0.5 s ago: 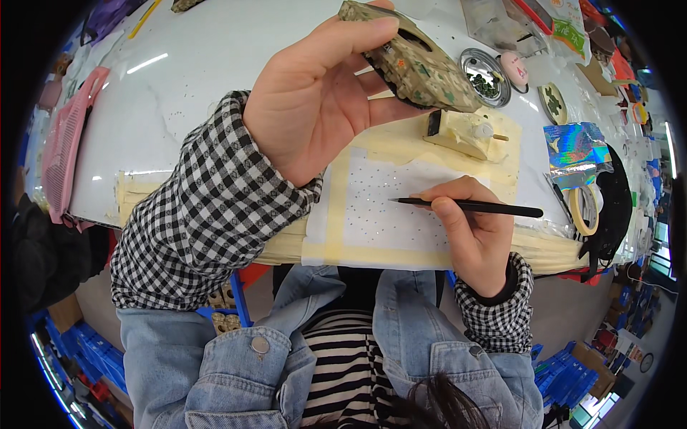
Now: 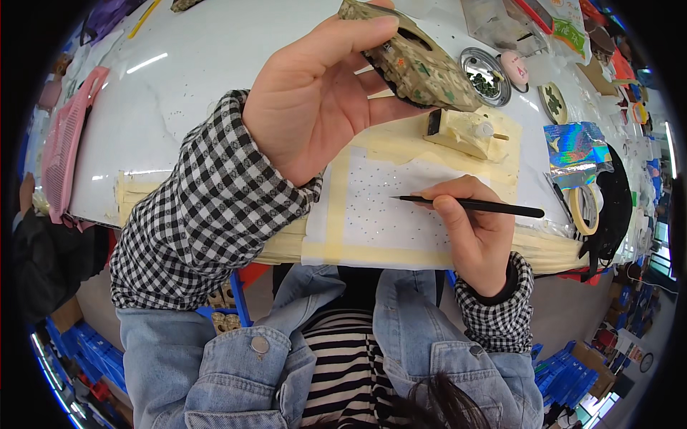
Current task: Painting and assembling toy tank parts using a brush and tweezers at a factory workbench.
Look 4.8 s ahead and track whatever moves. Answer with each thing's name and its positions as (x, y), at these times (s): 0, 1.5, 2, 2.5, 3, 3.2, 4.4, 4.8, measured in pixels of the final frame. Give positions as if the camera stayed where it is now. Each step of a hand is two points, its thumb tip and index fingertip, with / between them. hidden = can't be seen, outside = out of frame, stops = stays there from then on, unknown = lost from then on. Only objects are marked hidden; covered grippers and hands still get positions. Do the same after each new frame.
camouflage toy tank hull: (413, 59) (418, 113) (421, 121) (420, 119) (422, 120) stops
black tweezers: (468, 205) (512, 220) (560, 162) (551, 178) (556, 126) (553, 125) hidden (547, 122)
left hand: (377, 18)/(412, 16) (421, 84)/(425, 110) (420, 85)/(427, 119) (425, 92)/(427, 118) (439, 108)/(437, 128) (442, 115)/(439, 132) (438, 118)/(433, 137) (438, 113)/(432, 136)
right hand: (435, 202)/(432, 196) (466, 184)/(492, 161) (511, 153)/(513, 115) (487, 167)/(505, 119) (563, 107)/(519, 112) (554, 107)/(517, 113) unknown

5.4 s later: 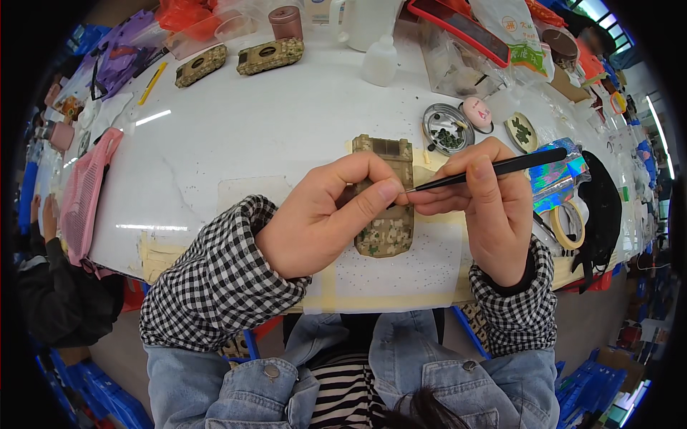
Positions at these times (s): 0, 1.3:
camouflage toy tank hull: (383, 196) (381, 174)
left hand: (392, 188)/(391, 204) (362, 201)/(389, 129)

